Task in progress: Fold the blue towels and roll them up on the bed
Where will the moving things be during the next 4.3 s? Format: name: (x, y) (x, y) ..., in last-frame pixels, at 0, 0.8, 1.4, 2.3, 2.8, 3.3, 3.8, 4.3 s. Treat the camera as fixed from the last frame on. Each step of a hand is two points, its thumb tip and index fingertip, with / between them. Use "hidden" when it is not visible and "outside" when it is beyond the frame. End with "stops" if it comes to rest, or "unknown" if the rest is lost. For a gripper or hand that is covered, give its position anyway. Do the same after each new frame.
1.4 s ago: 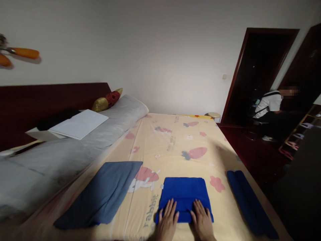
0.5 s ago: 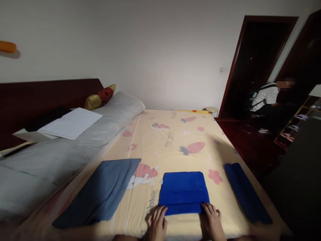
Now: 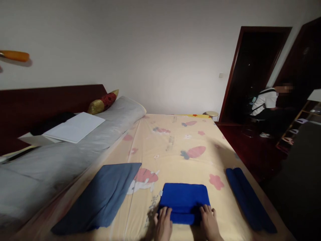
left hand: (166, 222)/(172, 209) (183, 216)/(187, 204) (167, 207)/(165, 196) (166, 223)/(167, 207) (161, 220)/(167, 205) (173, 219)/(180, 205) (165, 211)/(167, 201) (168, 210)/(169, 200)
right hand: (204, 222)/(198, 210) (186, 215)/(185, 205) (198, 206)/(199, 195) (203, 226)/(201, 210) (207, 224)/(203, 210) (191, 218)/(188, 207) (195, 213)/(195, 203) (198, 207)/(200, 198)

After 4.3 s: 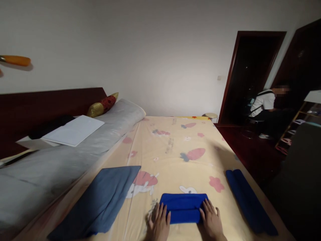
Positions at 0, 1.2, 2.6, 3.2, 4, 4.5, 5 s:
bright blue towel: (184, 208) (184, 205) (185, 207) (187, 208) (184, 210) (183, 208) (188, 199)
left hand: (168, 214)/(169, 204) (159, 228)/(165, 210) (177, 215)/(179, 202) (162, 222)/(168, 204) (177, 224)/(185, 202) (160, 219)/(165, 202) (176, 216)/(176, 206)
right hand: (199, 210)/(200, 201) (204, 221)/(200, 209) (190, 216)/(191, 201) (206, 218)/(206, 205) (187, 220)/(184, 202) (202, 215)/(199, 199) (195, 200)/(195, 186)

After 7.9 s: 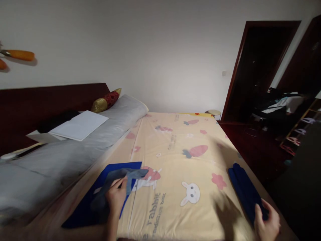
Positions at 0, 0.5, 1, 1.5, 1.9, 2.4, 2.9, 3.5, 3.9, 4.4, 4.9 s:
gray-blue towel: (118, 182) (194, 195) (196, 212) (201, 225) (191, 218) (187, 206) (183, 164) (183, 186) (182, 195) stops
left hand: (127, 180)/(128, 181) (183, 184)/(185, 189) (186, 194)/(185, 203) (188, 223)/(181, 216) (143, 209)/(153, 201) (149, 179)/(147, 177) (135, 177)/(137, 176) (121, 212)/(127, 212) (122, 221)/(127, 218) (174, 210)/(175, 197) (171, 228)/(177, 217)
right hand: (256, 206)/(261, 201) (189, 216)/(189, 198) (210, 203)/(212, 211) (213, 201)/(214, 207) (239, 213)/(237, 208) (235, 184)/(233, 182) (229, 176)/(226, 177) (240, 210)/(230, 204) (245, 227)/(235, 221) (194, 210)/(195, 197) (207, 235)/(203, 222)

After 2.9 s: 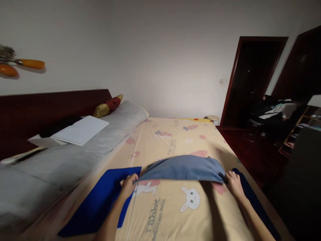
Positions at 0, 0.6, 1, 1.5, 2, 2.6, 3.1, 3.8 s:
gray-blue towel: (183, 168) (183, 191) (181, 201) (183, 201) (182, 202) (183, 201) (181, 201) (183, 192)
left hand: (135, 182)/(137, 181) (120, 219)/(126, 218) (121, 228)/(126, 225) (174, 216)/(175, 203) (171, 236)/(177, 224) (183, 212)/(186, 200) unknown
right hand: (228, 179)/(225, 181) (240, 215)/(230, 209) (245, 234)/(236, 227) (194, 216)/(195, 203) outside/(203, 230) (193, 213)/(193, 200) (216, 216)/(220, 204) (192, 186)/(193, 178)

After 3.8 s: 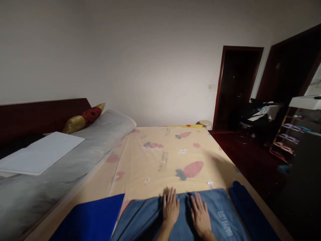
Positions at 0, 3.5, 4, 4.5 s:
gray-blue towel: (182, 222) (182, 240) stops
bright blue towel: (89, 222) outside outside outside
left hand: (177, 203)/(177, 192) outside outside (129, 236)/(132, 221)

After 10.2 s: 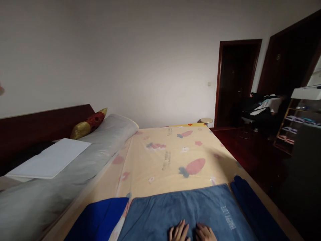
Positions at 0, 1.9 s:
left hand: (187, 235)/(189, 223) (184, 188)/(184, 190)

